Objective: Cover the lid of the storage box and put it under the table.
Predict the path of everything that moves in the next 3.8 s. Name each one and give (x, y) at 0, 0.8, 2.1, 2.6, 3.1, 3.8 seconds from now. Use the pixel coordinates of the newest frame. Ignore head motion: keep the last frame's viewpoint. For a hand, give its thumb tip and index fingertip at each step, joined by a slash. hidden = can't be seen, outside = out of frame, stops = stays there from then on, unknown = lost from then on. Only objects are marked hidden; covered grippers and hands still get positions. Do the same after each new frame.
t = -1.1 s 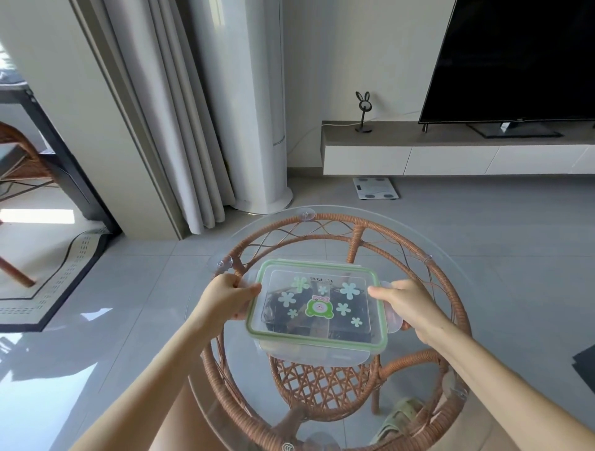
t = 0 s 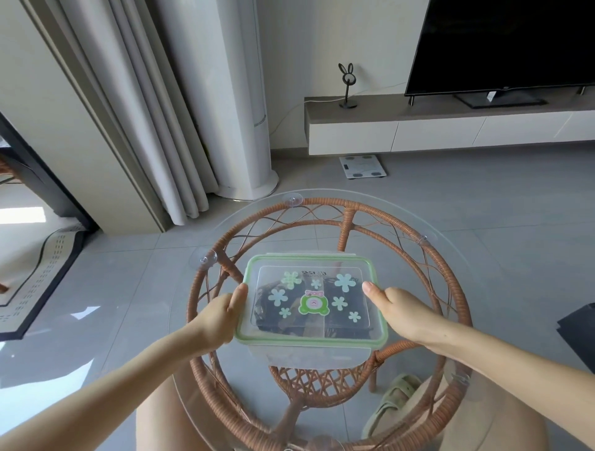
clear storage box with green-rimmed flowered lid: (312, 303) (303, 313) (292, 315) (287, 322) (107, 405) (203, 382)
left hand: (247, 275)/(248, 312) (268, 306)/(251, 357) (257, 288)/(235, 326) (256, 300)/(253, 330) outside/(64, 431) (169, 393)/(151, 384)
right hand: (362, 279)/(390, 307) (336, 285)/(363, 303) (326, 306)/(356, 343) (317, 321)/(334, 360) (170, 389)/(175, 436) (335, 288)/(341, 266)

